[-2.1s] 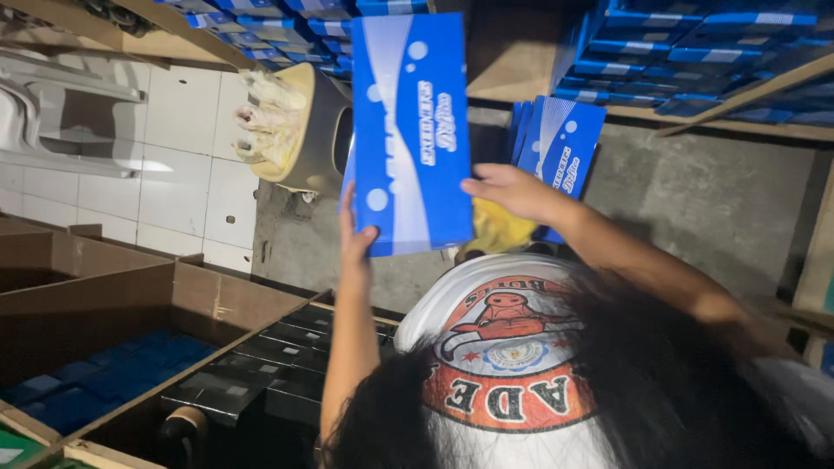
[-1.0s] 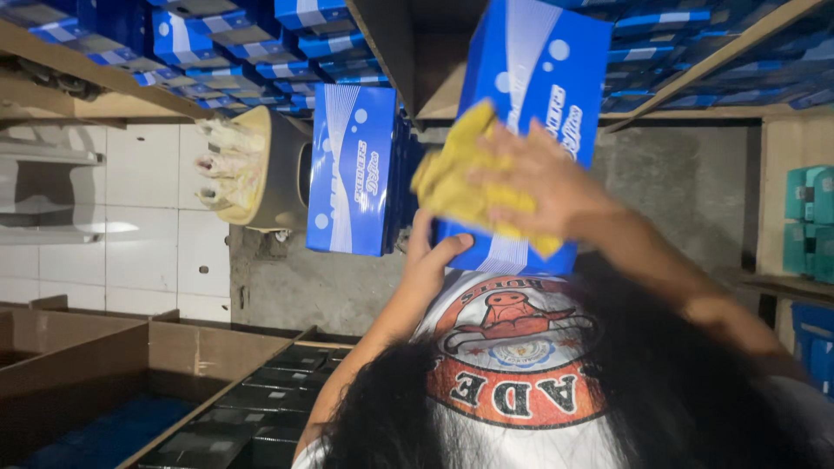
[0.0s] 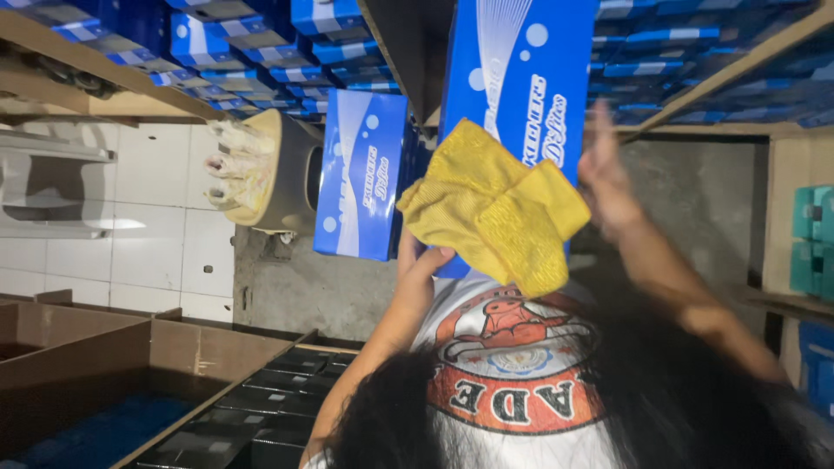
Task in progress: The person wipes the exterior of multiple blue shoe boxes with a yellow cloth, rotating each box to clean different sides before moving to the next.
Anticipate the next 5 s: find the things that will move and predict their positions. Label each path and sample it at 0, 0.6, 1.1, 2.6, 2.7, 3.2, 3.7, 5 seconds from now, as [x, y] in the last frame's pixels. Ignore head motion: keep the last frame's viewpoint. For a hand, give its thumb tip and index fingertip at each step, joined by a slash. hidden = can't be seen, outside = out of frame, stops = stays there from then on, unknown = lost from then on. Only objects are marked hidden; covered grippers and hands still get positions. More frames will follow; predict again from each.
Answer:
blue Skechers shoe box: [515, 128] [540, 120] [544, 133] [535, 134] [539, 133] [551, 132] [575, 123] [500, 146]
yellow cloth: [495, 206] [494, 192] [356, 202] [342, 210] [320, 229] [478, 200] [473, 225] [399, 175]
left hand: [450, 255]/[433, 206] [523, 260]/[506, 189] [314, 198]/[293, 174] [240, 214]/[260, 151] [269, 242]/[290, 171] [503, 240]/[508, 188] [475, 226]/[472, 185] [417, 170]/[416, 130]
right hand: [583, 163]/[589, 125] [557, 177]/[543, 164] [566, 182]/[571, 162] [565, 180]/[560, 166] [567, 179]/[561, 166] [558, 192]/[585, 155] [599, 182]/[612, 146] [558, 190]/[529, 192]

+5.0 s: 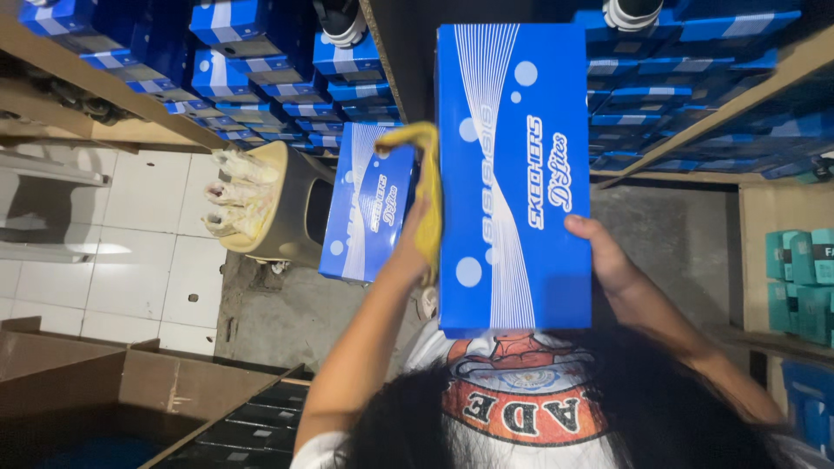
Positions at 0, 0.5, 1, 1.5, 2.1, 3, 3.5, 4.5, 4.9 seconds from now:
blue Skechers shoe box: [513, 176] [523, 177] [540, 132] [524, 146] [527, 157] [549, 163] [547, 164] [531, 160] [538, 160]
yellow cloth: [425, 195] [452, 179] [479, 249] [444, 229] [422, 230] [441, 241] [443, 243] [427, 232] [408, 244]
left hand: [446, 190]/[441, 157] [454, 172]/[437, 130] [492, 272]/[460, 207] [497, 293]/[448, 223] [463, 289]/[439, 241] [465, 297]/[460, 244] [473, 283]/[462, 239] [474, 282]/[440, 221] [428, 248]/[439, 222]
right hand: [568, 216]/[539, 219] [574, 194]/[539, 201] [594, 162]/[561, 165] [579, 156]/[545, 170] [582, 189]/[545, 194] [607, 181]/[565, 185] [606, 181]/[564, 186] [583, 203]/[555, 203] [581, 212]/[549, 213]

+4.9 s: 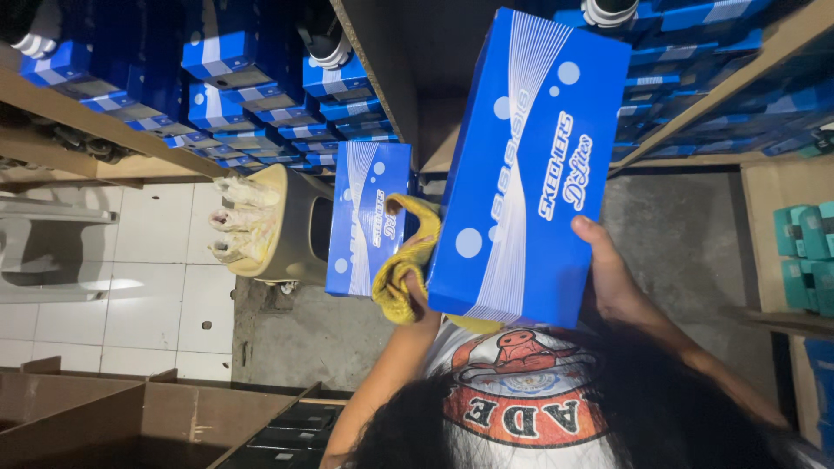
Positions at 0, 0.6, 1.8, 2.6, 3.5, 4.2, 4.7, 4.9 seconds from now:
blue Skechers shoe box: [528, 169] [514, 175] [437, 184] [529, 227] [572, 166] [564, 189] [577, 173] [569, 172]
yellow cloth: [409, 261] [424, 244] [379, 252] [359, 262] [450, 272] [447, 240] [525, 241] [520, 241]
left hand: [429, 263]/[438, 236] [444, 221]/[448, 202] [363, 224]/[367, 204] [350, 242]/[362, 214] [461, 258]/[441, 233] [465, 237]/[424, 198] [558, 306]/[564, 259] [552, 298]/[540, 242]
right hand: [575, 218]/[544, 219] [566, 234]/[551, 203] [536, 286]/[542, 231] [661, 287]/[638, 237] [607, 224]/[576, 198] [617, 201]/[578, 203] [649, 181]/[602, 181] [632, 192]/[586, 192]

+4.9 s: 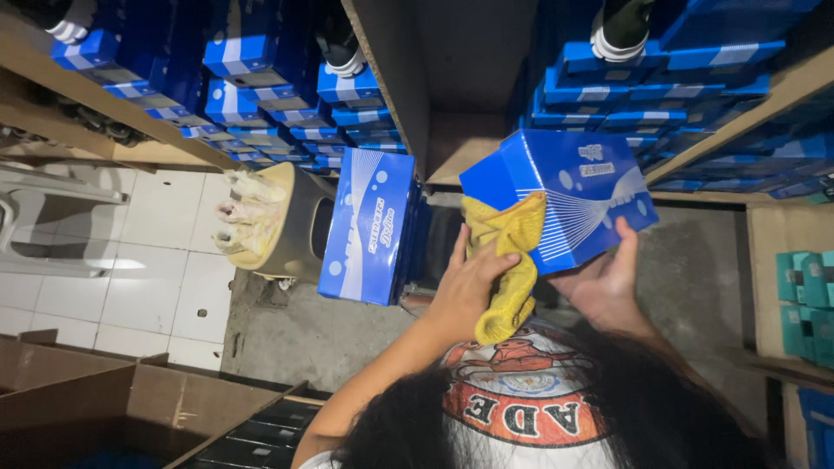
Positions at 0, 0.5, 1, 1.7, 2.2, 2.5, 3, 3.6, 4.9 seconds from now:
blue Skechers shoe box: [563, 195] [567, 194] [569, 199] [602, 178] [610, 172] [611, 174] [590, 190] [567, 193] [551, 179]
yellow cloth: [506, 258] [482, 267] [426, 243] [445, 234] [436, 234] [439, 240] [469, 268] [450, 245] [427, 235]
left hand: [532, 317]/[525, 260] [507, 295]/[502, 272] [417, 235]/[430, 222] [467, 230]/[453, 214] [449, 225]/[453, 220] [479, 261]/[479, 258] [525, 320]/[499, 253] [477, 264]/[460, 230] [440, 266]/[429, 235]
right hand: [622, 221]/[579, 216] [622, 209]/[581, 206] [615, 228]/[578, 224] [617, 234]/[586, 223] [619, 228]/[593, 217] [631, 228]/[604, 219] [650, 217]/[613, 201] [620, 210]/[584, 203] [581, 214]/[564, 204]

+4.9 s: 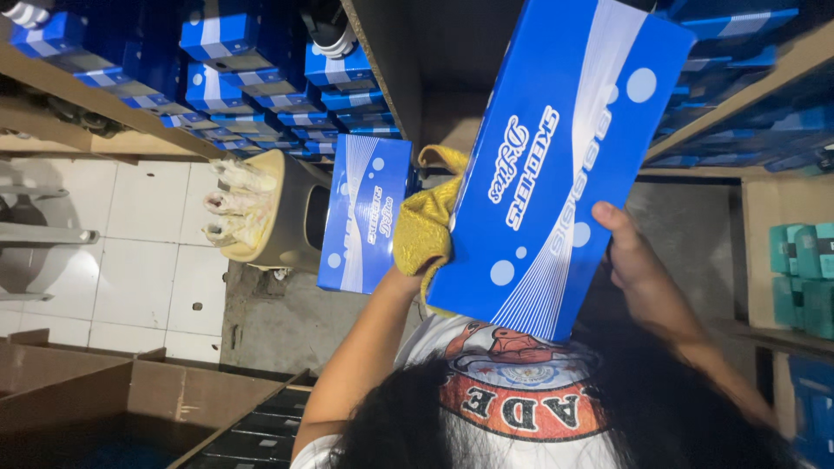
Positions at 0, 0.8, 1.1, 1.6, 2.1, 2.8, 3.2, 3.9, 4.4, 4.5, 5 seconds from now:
blue Skechers shoe box: [558, 163] [469, 148] [469, 155] [502, 147] [491, 159] [501, 156] [445, 185] [457, 190] [485, 178] [487, 186] [554, 189]
yellow cloth: [427, 224] [419, 239] [424, 242] [439, 252] [473, 267] [435, 249] [366, 213] [314, 153] [343, 216] [346, 220] [387, 253]
left hand: [441, 255]/[429, 224] [445, 274]/[431, 240] [449, 276]/[435, 241] [503, 284]/[485, 236] [527, 313]/[510, 252] [497, 276]/[479, 218] [417, 218]/[427, 174] [351, 146]/[339, 135] [357, 191]/[350, 191] [362, 196]/[350, 193] [404, 244]/[378, 209]
right hand: [593, 201]/[572, 190] [595, 257]/[572, 195] [560, 272]/[555, 210] [576, 240]/[558, 215] [599, 221]/[553, 217] [600, 271]/[569, 229] [567, 313]/[556, 224] [612, 277]/[582, 221] [671, 255]/[647, 189] [670, 257]/[631, 200] [726, 230]/[693, 210]

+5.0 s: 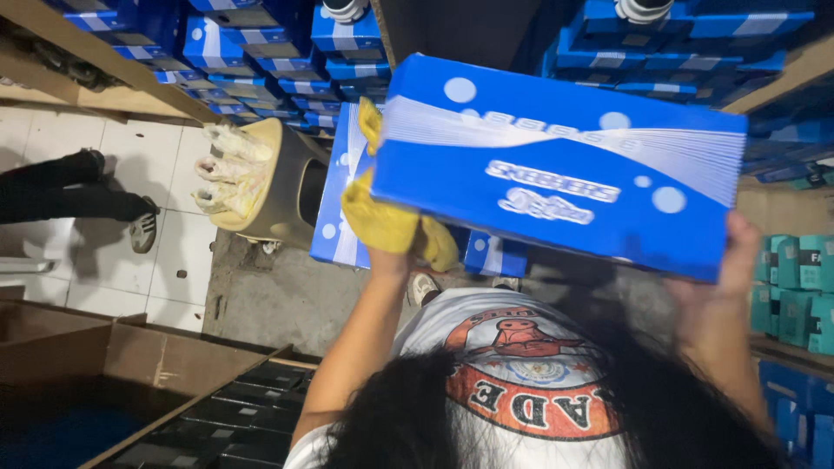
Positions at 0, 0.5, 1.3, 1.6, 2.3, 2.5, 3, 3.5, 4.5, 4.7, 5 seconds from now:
blue Skechers shoe box: [560, 167] [588, 183] [564, 184] [574, 187] [557, 213] [547, 201] [541, 169] [537, 164] [537, 172] [519, 175] [508, 174]
yellow cloth: [388, 215] [384, 250] [370, 208] [380, 199] [387, 207] [375, 206] [373, 216] [424, 243] [450, 241] [450, 247] [458, 249]
left hand: [407, 207]/[382, 170] [425, 214]/[415, 196] [379, 203]/[360, 185] [396, 205]/[393, 177] [396, 198]/[411, 158] [381, 192]/[383, 174] [380, 200]/[401, 200] [425, 219]/[434, 224] [469, 204]/[471, 196] [461, 206]/[444, 205] [466, 218]/[466, 211]
right hand: [730, 215]/[697, 195] [748, 238]/[711, 186] [721, 223]/[683, 189] [732, 229]/[697, 192] [723, 214]/[679, 191] [741, 204]/[678, 185] [629, 198]/[687, 151] [590, 203]/[625, 173] [598, 201]/[560, 203] [585, 202]/[549, 206] [564, 219]/[535, 229]

